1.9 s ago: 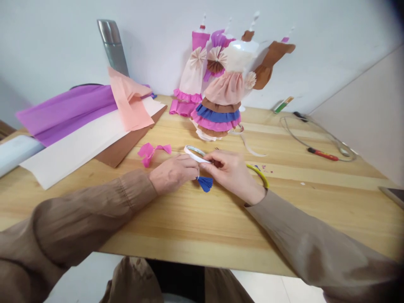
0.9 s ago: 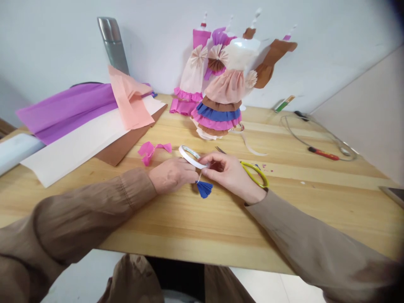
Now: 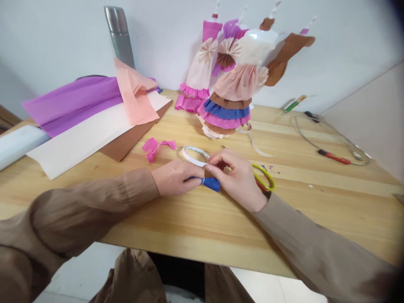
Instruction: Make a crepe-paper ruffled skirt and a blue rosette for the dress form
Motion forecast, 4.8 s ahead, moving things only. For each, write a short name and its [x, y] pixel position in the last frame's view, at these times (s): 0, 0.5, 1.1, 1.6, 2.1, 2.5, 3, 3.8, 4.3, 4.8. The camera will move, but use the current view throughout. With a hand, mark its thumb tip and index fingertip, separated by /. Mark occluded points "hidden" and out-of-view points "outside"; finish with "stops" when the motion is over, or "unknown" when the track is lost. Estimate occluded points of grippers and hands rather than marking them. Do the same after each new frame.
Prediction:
blue pleated crepe paper: [206, 182] [205, 176] [205, 177] [207, 182] [209, 183] [211, 185] [208, 161] [199, 152] [199, 158] [200, 155]
white tape roll: [197, 156] [209, 151] [214, 149] [212, 149] [198, 161] [199, 159] [198, 154] [212, 167] [210, 175] [207, 174]
right hand: [206, 164]/[210, 169] [214, 162]/[213, 165] [215, 175]/[213, 186] [211, 172]/[211, 180] [207, 170]/[209, 175] [208, 169]/[210, 172] [208, 163]/[210, 168] [203, 167]/[209, 174] [199, 175]/[201, 181] [195, 178]/[197, 180]

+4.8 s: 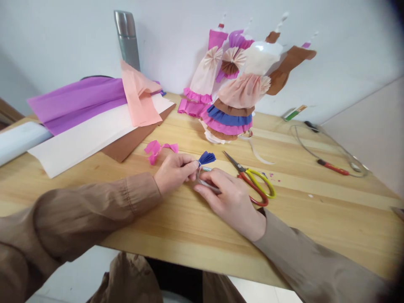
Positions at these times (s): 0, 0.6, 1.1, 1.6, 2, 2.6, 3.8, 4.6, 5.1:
blue pleated crepe paper: [203, 160] [201, 151] [214, 184] [214, 205] [214, 204] [210, 195] [209, 182] [208, 167] [211, 174]
white tape roll: [209, 179] [207, 174] [214, 180] [218, 183] stops
left hand: [202, 164]/[193, 177] [204, 157]/[197, 165] [213, 181]/[205, 189] [209, 192]/[206, 198] [208, 190]/[199, 194] [202, 186]/[198, 192] [205, 182]/[200, 187] [200, 183]/[204, 183] [204, 156]/[199, 173]
right hand: [197, 183]/[199, 185] [206, 186]/[196, 172] [211, 179]/[208, 178] [213, 191]/[220, 199] [213, 191]/[218, 195] [209, 188]/[212, 193] [211, 182]/[206, 185] [213, 173]/[216, 174] [217, 174]/[211, 176]

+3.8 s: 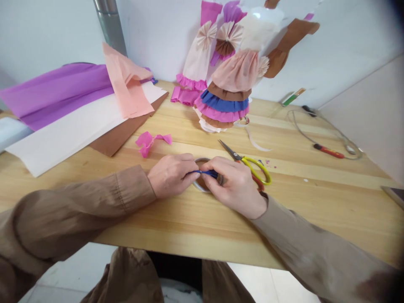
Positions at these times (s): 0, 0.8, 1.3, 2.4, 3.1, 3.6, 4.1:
blue pleated crepe paper: [203, 173] [202, 157] [205, 164] [205, 172] [202, 182] stops
left hand: [199, 172]/[195, 178] [195, 174]/[199, 173] [197, 145]/[193, 164] [203, 174]/[194, 183] [198, 179]/[198, 184] stops
right hand: [205, 172]/[201, 176] [207, 162]/[210, 164] [211, 164]/[205, 166] [204, 174]/[208, 178] [201, 184]/[206, 189] [203, 182]/[206, 189] [204, 180]/[207, 187]

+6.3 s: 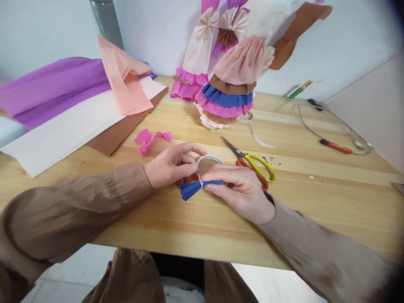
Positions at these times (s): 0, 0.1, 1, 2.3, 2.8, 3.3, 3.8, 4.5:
blue pleated crepe paper: [201, 185] [200, 186] [202, 189] [215, 158] [223, 153] [209, 160] [206, 161] [203, 164]
white tape roll: [210, 170] [210, 170] [219, 170] [216, 185] [215, 181] [212, 182] stops
left hand: [204, 172]/[205, 160] [204, 165]/[203, 155] [210, 174]/[199, 167] [206, 164]/[198, 163] [201, 153]/[193, 154] [207, 170]/[209, 154] [206, 172]/[211, 159] [201, 166]/[206, 165]
right hand: [203, 183]/[199, 187] [202, 184]/[199, 188] [204, 188]/[200, 193] [216, 161]/[214, 161] [221, 156]/[220, 153] [211, 162]/[208, 164] [208, 164]/[205, 167] [205, 166]/[201, 167]

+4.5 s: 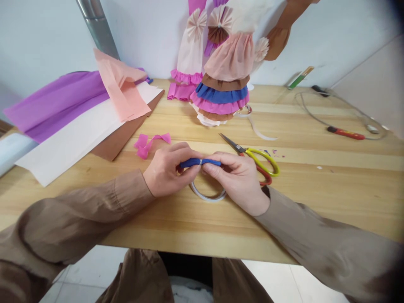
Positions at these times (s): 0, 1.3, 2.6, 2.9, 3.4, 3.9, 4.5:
blue pleated crepe paper: [200, 162] [204, 158] [204, 169] [203, 173] [206, 188] [202, 182] [201, 180]
left hand: [198, 165]/[203, 163] [187, 147]/[191, 146] [202, 168]/[191, 178] [199, 172]/[193, 181] [199, 185]/[199, 191] [197, 180]/[187, 189] [195, 177]/[193, 185]
right hand: [203, 165]/[199, 166] [206, 161]/[208, 171] [204, 169]/[201, 170] [208, 163]/[198, 161] [197, 178]/[196, 183] [204, 169]/[199, 175] [203, 167]/[197, 171]

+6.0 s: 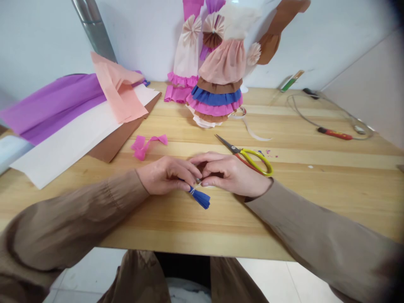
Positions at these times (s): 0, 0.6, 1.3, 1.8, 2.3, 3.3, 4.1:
red and yellow scissors: [244, 157] [244, 156] [264, 210] [261, 230] [249, 233] [261, 240] [268, 198]
right hand: [200, 184]/[205, 185] [243, 158]/[241, 149] [265, 235]/[238, 192] [248, 237]/[230, 221] [239, 240]/[224, 232] [248, 250]/[240, 234] [273, 206]/[260, 182]

